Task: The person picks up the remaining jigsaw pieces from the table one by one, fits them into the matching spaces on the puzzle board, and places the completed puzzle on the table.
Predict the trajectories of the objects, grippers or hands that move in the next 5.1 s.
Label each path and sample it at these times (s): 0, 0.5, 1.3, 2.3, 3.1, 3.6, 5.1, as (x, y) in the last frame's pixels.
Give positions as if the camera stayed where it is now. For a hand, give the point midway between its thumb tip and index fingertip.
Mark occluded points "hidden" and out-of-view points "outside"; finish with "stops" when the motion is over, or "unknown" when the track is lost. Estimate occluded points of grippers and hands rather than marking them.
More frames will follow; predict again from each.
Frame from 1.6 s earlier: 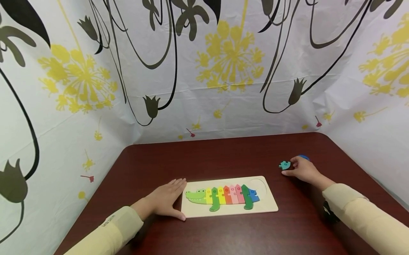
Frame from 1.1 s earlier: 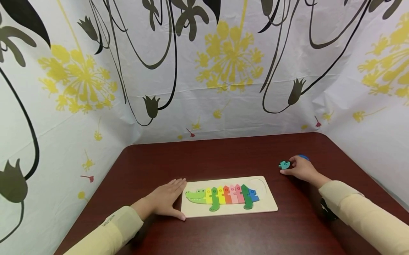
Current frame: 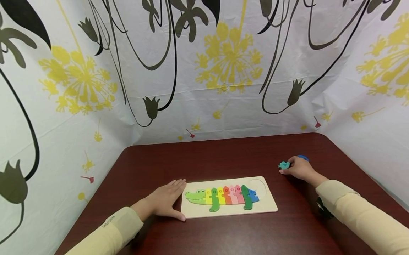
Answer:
teal jigsaw piece: (284, 165) (284, 165) (283, 165) (279, 169) (274, 176) (270, 180) (261, 190)
right hand: (289, 167) (289, 167) (287, 167) (282, 172) (277, 179) (274, 184) (265, 193)

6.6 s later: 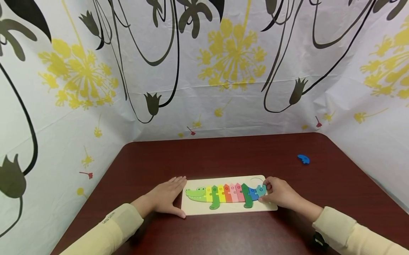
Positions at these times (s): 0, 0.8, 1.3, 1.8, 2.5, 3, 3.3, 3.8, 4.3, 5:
right hand: (265, 193) (265, 194) (267, 190) (272, 184) (284, 170) (295, 161) (300, 158) (307, 156) (311, 158) (311, 159)

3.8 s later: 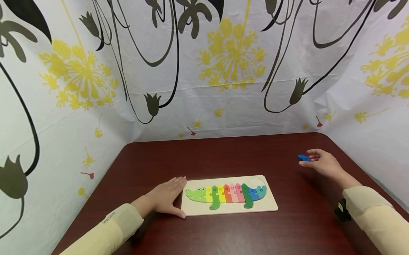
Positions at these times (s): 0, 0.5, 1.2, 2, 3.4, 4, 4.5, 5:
blue crocodile tail jigsaw piece: (304, 158) (304, 158) (304, 158) (305, 158) (306, 158) (303, 158) (298, 157) (295, 157)
right hand: (307, 156) (311, 158) (311, 159) (309, 160) (310, 160) (307, 160) (302, 159) (298, 159)

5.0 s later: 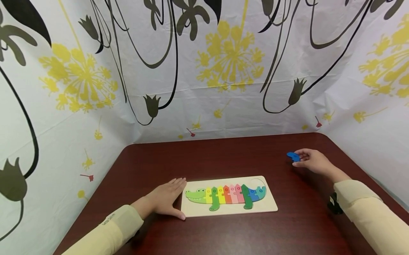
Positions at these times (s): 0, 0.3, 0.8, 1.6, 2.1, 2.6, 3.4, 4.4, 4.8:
blue crocodile tail jigsaw piece: (294, 157) (291, 156) (283, 157) (271, 162) (265, 168) (261, 171) (258, 177) (258, 180) (257, 181)
right hand: (297, 159) (294, 159) (286, 159) (276, 164) (269, 170) (264, 174) (262, 179) (261, 182) (261, 183)

